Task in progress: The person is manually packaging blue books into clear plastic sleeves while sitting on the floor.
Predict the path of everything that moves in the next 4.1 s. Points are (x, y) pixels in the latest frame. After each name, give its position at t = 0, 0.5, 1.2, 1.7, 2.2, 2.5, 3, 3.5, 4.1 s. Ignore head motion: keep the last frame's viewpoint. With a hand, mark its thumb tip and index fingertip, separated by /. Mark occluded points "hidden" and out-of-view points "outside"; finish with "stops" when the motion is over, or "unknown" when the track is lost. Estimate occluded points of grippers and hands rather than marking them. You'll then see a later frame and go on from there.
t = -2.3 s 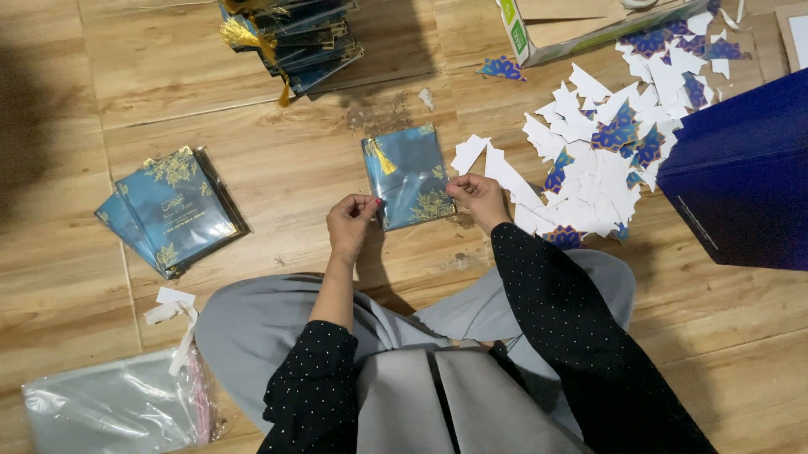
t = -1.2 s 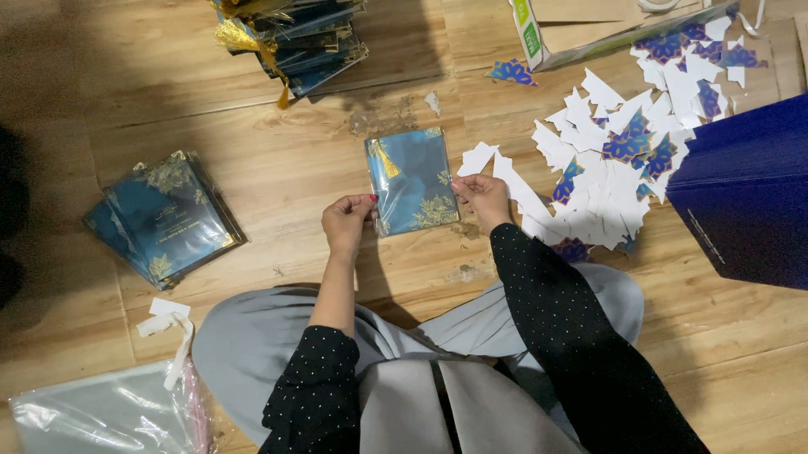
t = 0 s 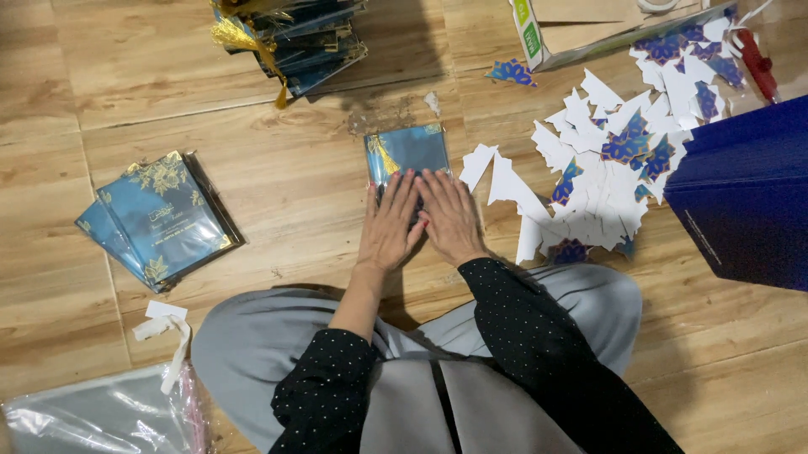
blue book with gold tassel in clear sleeve: (409, 174) (410, 173) (443, 191) (417, 208) (426, 197) (429, 195) (453, 237) (333, 161) outside
left hand: (425, 215)/(413, 177) (418, 222)/(387, 181) (405, 217)/(396, 207) (404, 232)/(396, 221) (406, 226)/(401, 210) (411, 228)/(406, 211) (437, 255)/(419, 215) (296, 187)/(291, 192) (143, 141)/(24, 117)
right hand: (423, 210)/(420, 178) (416, 216)/(431, 173) (467, 220)/(479, 207) (415, 287)/(414, 266) (466, 235)/(466, 231) (468, 236)/(469, 236) (460, 220)/(457, 209) (457, 244)/(472, 218) (449, 238)/(457, 215)

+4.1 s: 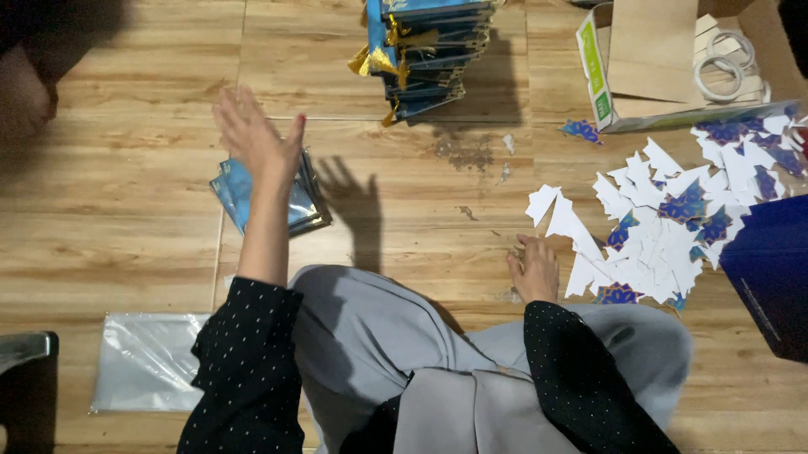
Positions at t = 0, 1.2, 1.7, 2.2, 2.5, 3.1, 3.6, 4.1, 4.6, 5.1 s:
blue book with gold floral corners: (275, 193) (524, 245) (511, 223) (485, 262) (479, 276) (487, 286) stops
pack of clear plastic sleeves: (158, 362) (158, 362) (158, 362) (158, 362) (158, 362) (158, 362) (158, 362) (173, 358) (173, 355) (248, 262)
left hand: (303, 120)/(241, 86) (526, 261)/(541, 257) (509, 243)/(498, 235) (469, 269)/(472, 260) (467, 281)/(467, 266) (464, 155)/(434, 95) (239, 320)/(173, 320) (238, 318)/(219, 317) (220, 308)/(221, 304) (203, 219)/(207, 207)
right hand: (510, 257)/(520, 238) (559, 237)/(548, 234) (529, 237)/(515, 259) (505, 274)/(520, 256) (511, 269)/(528, 241) (517, 270)/(516, 253) (512, 266)/(509, 256) stops

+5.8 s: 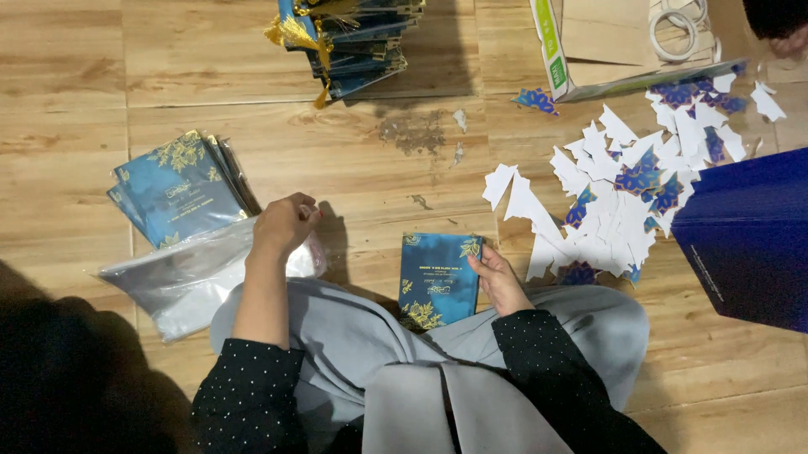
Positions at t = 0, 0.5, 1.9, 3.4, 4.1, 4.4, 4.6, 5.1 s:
pack of clear plastic sleeves: (208, 275) (218, 264) (179, 213) (176, 210) (137, 207) (146, 206) (145, 210) (157, 217)
single clear plastic sleeve: hidden hidden hidden hidden hidden hidden (201, 259) (314, 259)
left hand: (318, 216)/(313, 205) (299, 197)/(293, 182) (237, 222)/(210, 199) (245, 282)/(233, 264) (199, 238)/(200, 239) (215, 261)/(215, 257) (203, 267)/(193, 270) (362, 272)/(360, 275)

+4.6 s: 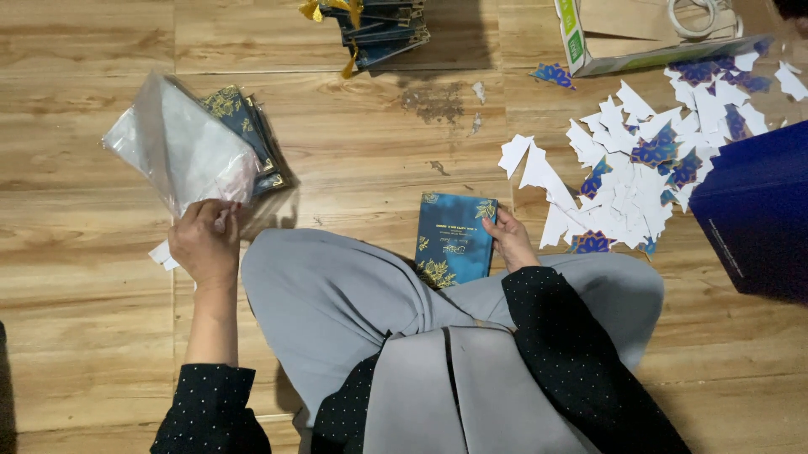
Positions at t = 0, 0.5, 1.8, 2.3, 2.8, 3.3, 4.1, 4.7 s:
blue book with gold floral corners: (454, 240) (455, 240) (462, 239) (461, 239) (439, 230) (436, 230) (462, 242) (461, 247)
single clear plastic sleeve: (234, 202) (339, 175) (414, 202) (382, 197) (358, 187) (339, 180) (378, 175) (406, 142)
left hand: (235, 210)/(226, 210) (381, 192)/(379, 195) (457, 240)/(441, 233) (422, 200)/(421, 202) (403, 202)/(404, 180) (390, 213)/(388, 193) (428, 226)/(432, 224) (405, 190)/(413, 183)
right hand: (481, 220)/(485, 206) (480, 221)/(484, 205) (477, 227)/(475, 226) (475, 225)/(489, 210) (464, 242)/(474, 223) (446, 230)/(456, 221) (475, 234)/(503, 197) (484, 225)/(485, 216)

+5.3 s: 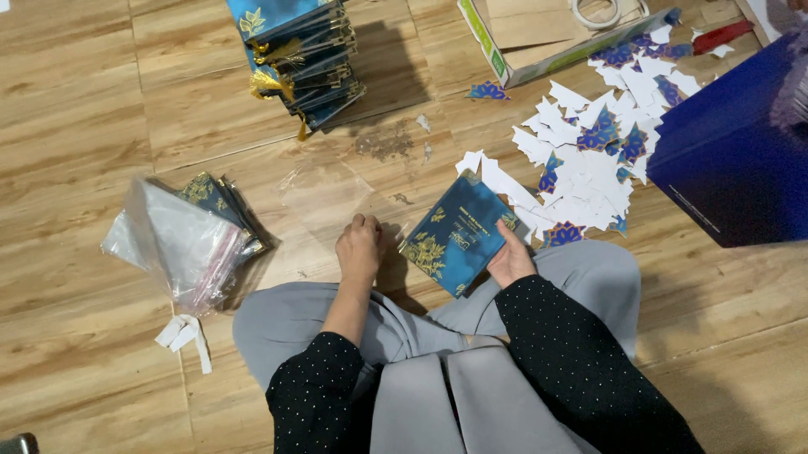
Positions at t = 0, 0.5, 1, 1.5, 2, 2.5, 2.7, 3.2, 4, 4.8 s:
blue book with gold floral corners: (458, 235) (458, 260) (429, 285) (439, 279) (432, 283) (437, 279) (442, 283) (447, 302) (450, 198) (447, 221)
single clear plastic sleeve: (328, 202) (319, 193) (359, 184) (352, 195) (327, 212) (330, 205) (321, 214) (375, 204) (363, 200) (433, 227)
left hand: (376, 235)/(375, 231) (376, 225)/(374, 222) (397, 231)/(394, 226) (398, 227)/(400, 223) (397, 234)/(398, 230) (400, 238)/(401, 232) (389, 230)/(390, 226) (346, 211)/(323, 181) (340, 202)/(330, 184) (416, 218)/(427, 244)
right hand: (495, 213)/(488, 213) (473, 218)/(458, 220) (431, 238)/(431, 231) (430, 236)/(432, 212) (415, 246)/(420, 217) (424, 240)/(425, 214) (443, 234)/(444, 222) (434, 260)/(416, 260) (468, 211)/(472, 197) (429, 243)/(426, 237)

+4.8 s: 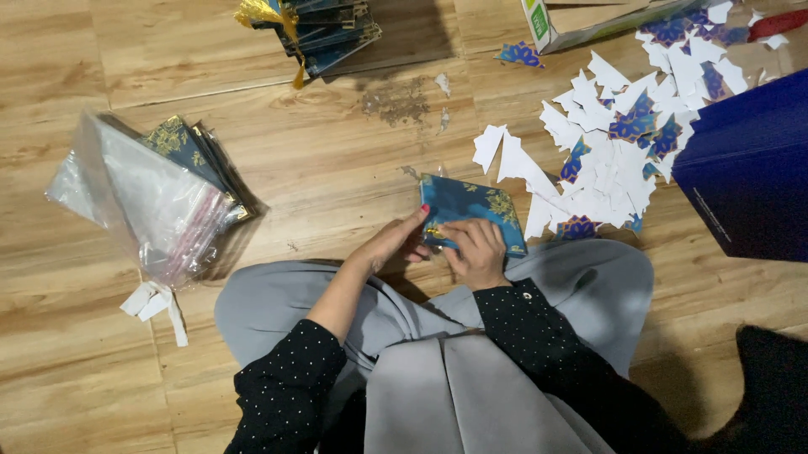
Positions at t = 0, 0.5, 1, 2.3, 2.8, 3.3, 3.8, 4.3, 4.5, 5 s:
blue book with gold floral corners: (471, 214) (439, 177) (451, 184) (445, 220) (392, 223) (512, 161) (301, 73) (401, 131) (415, 129) (464, 124)
single clear plastic sleeve: (452, 217) (432, 187) (446, 193) (440, 231) (387, 233) (507, 172) (308, 106) (398, 144) (411, 139) (450, 131)
left hand: (434, 205)/(439, 232) (409, 197)/(408, 216) (417, 208)/(415, 225) (409, 235)/(407, 245) (358, 264)/(355, 276) (466, 187)/(460, 196) (247, 145)/(266, 145) (356, 152)/(364, 158) (373, 152)/(378, 156) (386, 106)/(411, 142)
right hand: (448, 236)/(443, 228) (449, 236)/(467, 227) (440, 209)/(458, 199) (436, 262)/(481, 229) (391, 267)/(435, 228) (518, 197)/(553, 179) (451, 79)/(431, 78) (493, 160)/(500, 120) (531, 131)/(546, 110) (499, 143)/(499, 137)

